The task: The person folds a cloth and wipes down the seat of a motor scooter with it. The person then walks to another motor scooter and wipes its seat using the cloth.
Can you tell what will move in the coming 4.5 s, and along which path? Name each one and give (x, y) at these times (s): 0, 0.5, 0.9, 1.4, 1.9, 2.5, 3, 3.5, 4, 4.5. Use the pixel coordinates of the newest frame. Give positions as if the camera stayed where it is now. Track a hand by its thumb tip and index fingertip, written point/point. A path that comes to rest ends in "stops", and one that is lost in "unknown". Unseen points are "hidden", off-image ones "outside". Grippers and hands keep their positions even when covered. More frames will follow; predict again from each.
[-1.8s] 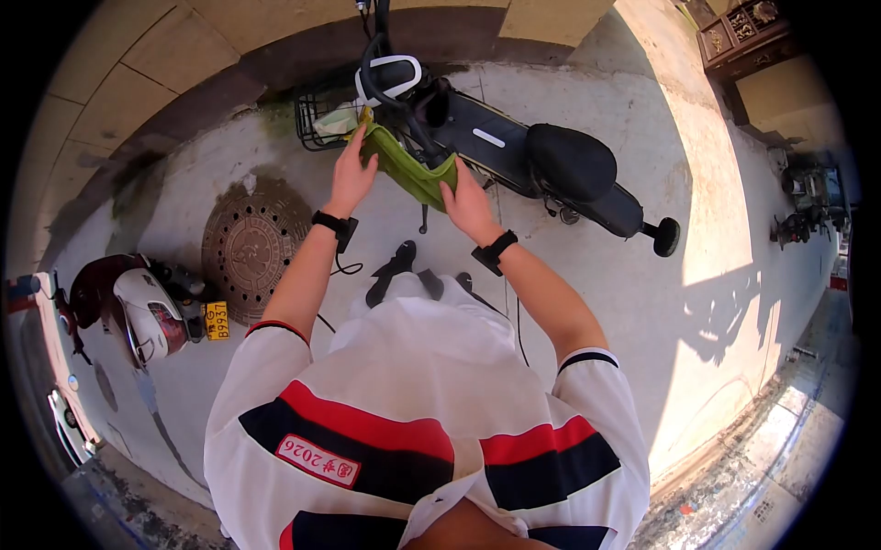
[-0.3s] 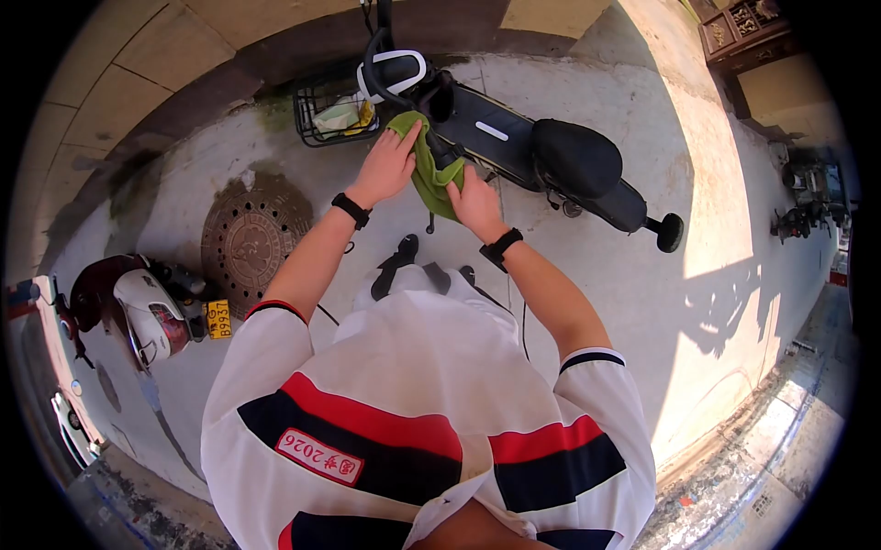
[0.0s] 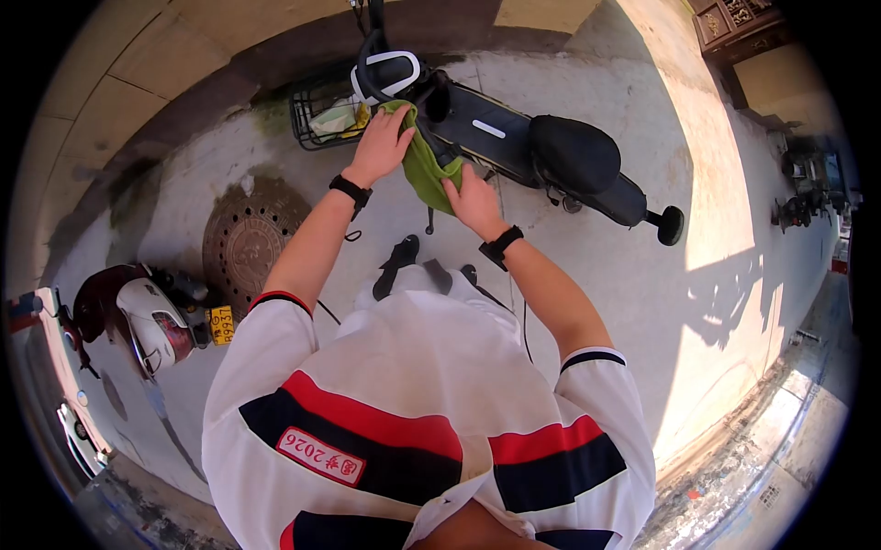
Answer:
green cloth: (423, 165) (435, 163) (435, 165) (402, 137) (417, 135) (391, 102) (395, 101) (410, 127) (439, 155) (464, 182)
left hand: (410, 129)/(407, 103) (437, 176)/(454, 156) (437, 174)/(446, 144) (379, 111)/(383, 84) (403, 134)/(425, 115) (381, 69)/(387, 48) (383, 67)/(389, 42) (400, 111)/(402, 87) (428, 162)/(438, 136) (462, 175)/(464, 149)
right hand: (443, 181)/(462, 176) (447, 185)/(462, 177) (457, 183)/(458, 162) (431, 164)/(437, 140) (423, 162)/(434, 134) (411, 150)/(420, 116) (420, 152)/(421, 121) (443, 166)/(431, 150) (469, 197)/(463, 180) (486, 228)/(489, 210)

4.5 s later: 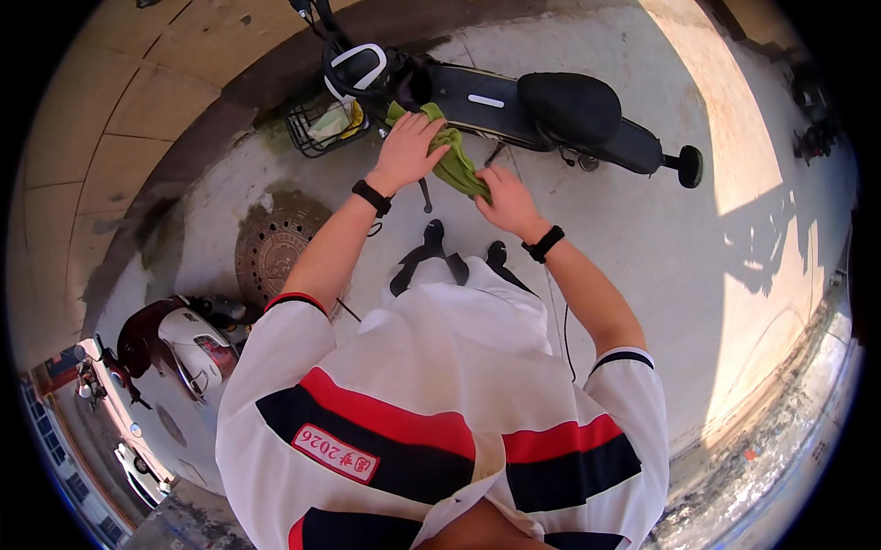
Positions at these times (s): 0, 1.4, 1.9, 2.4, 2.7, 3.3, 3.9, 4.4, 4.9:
green cloth: (449, 154) (433, 147) (427, 142) (436, 154) (447, 172) (427, 222) (426, 183) (420, 166) (445, 170)
left hand: (445, 148)/(442, 122) (428, 135)/(432, 114) (429, 143)/(432, 119) (434, 140)/(437, 120) (412, 164)/(417, 152) (385, 233)/(391, 227) (362, 160)/(360, 152) (365, 126)/(363, 119) (399, 140)/(396, 131)
right hand: (481, 196)/(480, 177) (466, 169)/(469, 158) (442, 168)/(447, 148) (465, 182)/(467, 165) (471, 183)/(473, 160) (476, 192)/(469, 181) (490, 189)/(485, 181) (479, 190)/(475, 183) (486, 160)/(485, 153)

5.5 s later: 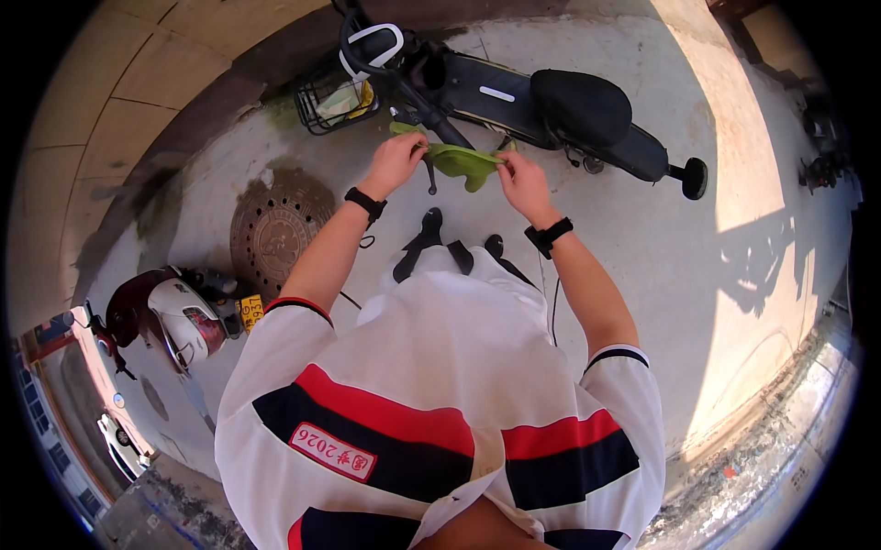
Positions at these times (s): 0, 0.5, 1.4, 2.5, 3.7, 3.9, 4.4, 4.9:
green cloth: (457, 161) (477, 178) (424, 199) (431, 121) (454, 139) (445, 134) (411, 115) (454, 143)
left hand: (425, 149)/(423, 144) (441, 179)/(442, 172) (382, 194)/(383, 193) (417, 109)/(414, 72) (445, 134)/(458, 111) (421, 114)/(427, 100) (370, 94)/(366, 68) (429, 113)/(430, 82)
right hand: (500, 165)/(499, 157) (526, 188)/(525, 182) (468, 183)/(467, 174) (451, 135)/(467, 114) (474, 181)/(483, 170) (479, 160)/(487, 150) (464, 135)/(467, 126) (508, 173)/(516, 177)

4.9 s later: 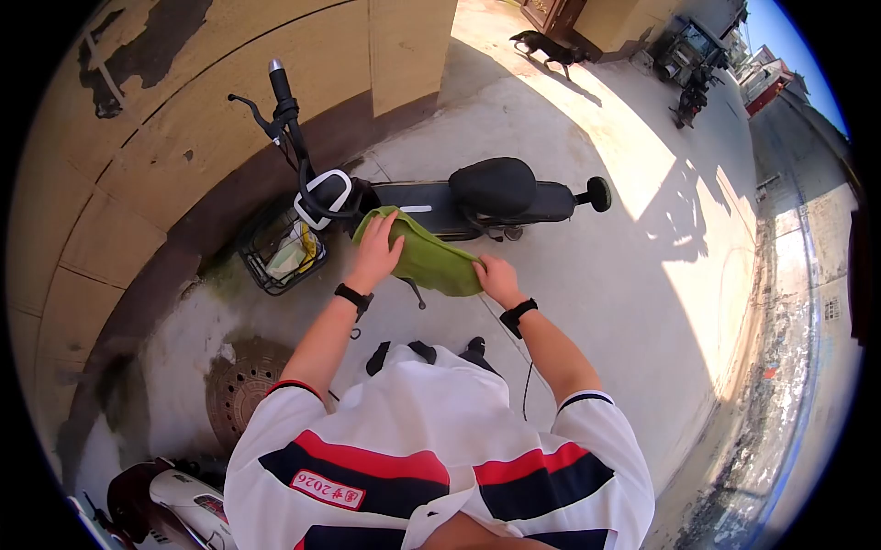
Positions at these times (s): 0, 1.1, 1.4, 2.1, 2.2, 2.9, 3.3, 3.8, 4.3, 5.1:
green cloth: (427, 257) (394, 243) (383, 238) (403, 237) (404, 237) (402, 238) (394, 234) (391, 237) (385, 238) (352, 230)
left hand: (401, 238)/(394, 211) (356, 230)/(346, 209) (346, 222)/(330, 199) (398, 237)/(396, 215) (398, 238)/(397, 219) (399, 235)/(394, 217) (395, 237)/(365, 212) (372, 238)/(357, 221) (348, 228)/(346, 223) (310, 225)/(312, 202)
right hand: (474, 264)/(481, 265) (439, 253)/(441, 241) (417, 262)/(424, 237) (418, 263)/(426, 241) (419, 263)/(425, 241) (420, 265)/(425, 242) (419, 266)/(422, 241) (420, 266)/(422, 235) (419, 264)/(423, 239) (390, 224)/(389, 219)

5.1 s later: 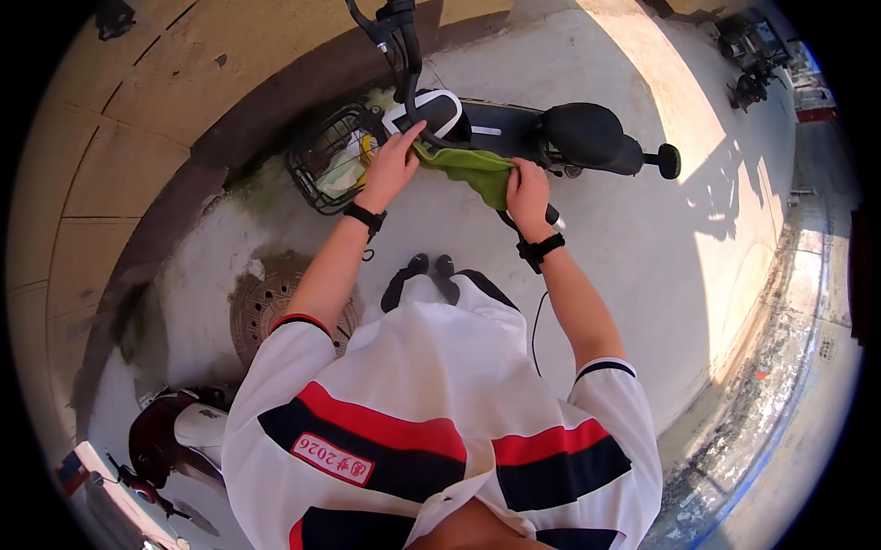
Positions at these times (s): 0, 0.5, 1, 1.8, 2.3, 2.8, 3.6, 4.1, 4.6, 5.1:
green cloth: (468, 168) (463, 172) (452, 177) (446, 140) (440, 167) (355, 279) (341, 499) outside outside (265, 538)
left hand: (413, 154)/(421, 127) (407, 173)/(413, 163) (393, 176)/(394, 166) (386, 89)/(387, 80) (382, 132)/(387, 123) (291, 311)/(282, 303) (337, 530)/(332, 531) outside outside outside
right hand: (513, 169)/(512, 163) (510, 169)/(509, 160) (509, 173)/(510, 164) (509, 158)/(515, 157) (499, 175)/(505, 174) (413, 239)/(416, 231) (339, 457)/(333, 459) (325, 528)/(321, 528) (273, 531)/(271, 530) (245, 512)/(243, 511)

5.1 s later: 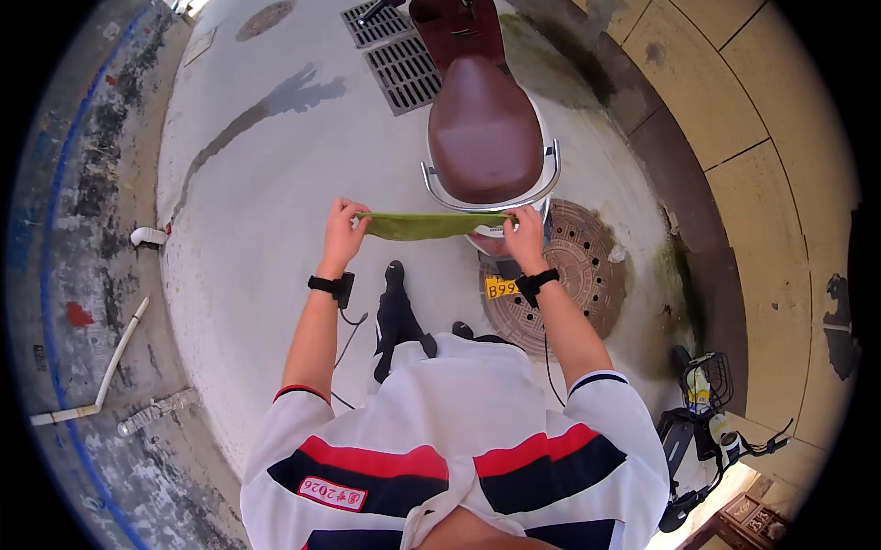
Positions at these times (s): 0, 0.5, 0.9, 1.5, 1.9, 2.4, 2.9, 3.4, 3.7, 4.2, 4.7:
green cloth: (434, 224) (466, 182) (485, 173) (495, 166) (472, 130) (484, 141) (501, 144) (513, 129) (508, 100) (487, 69) (474, 68)
left hand: (366, 217)/(365, 210) (413, 146)/(416, 142) (458, 140)/(466, 126) (477, 164)/(495, 129) (457, 129)/(476, 101) (468, 130)/(494, 110) (481, 135)/(509, 114) (494, 119)/(518, 100) (492, 89)/(505, 77) (478, 60)/(481, 56) (474, 62)/(473, 59)
right hand: (507, 220)/(508, 214) (519, 208)/(524, 207) (512, 192)/(535, 182) (501, 183)/(530, 175) (464, 154)/(492, 141) (483, 163)/(515, 167) (510, 155)/(545, 172) (522, 139)/(547, 154) (517, 111)/(542, 119) (485, 73)/(504, 74) (473, 65)/(492, 62)

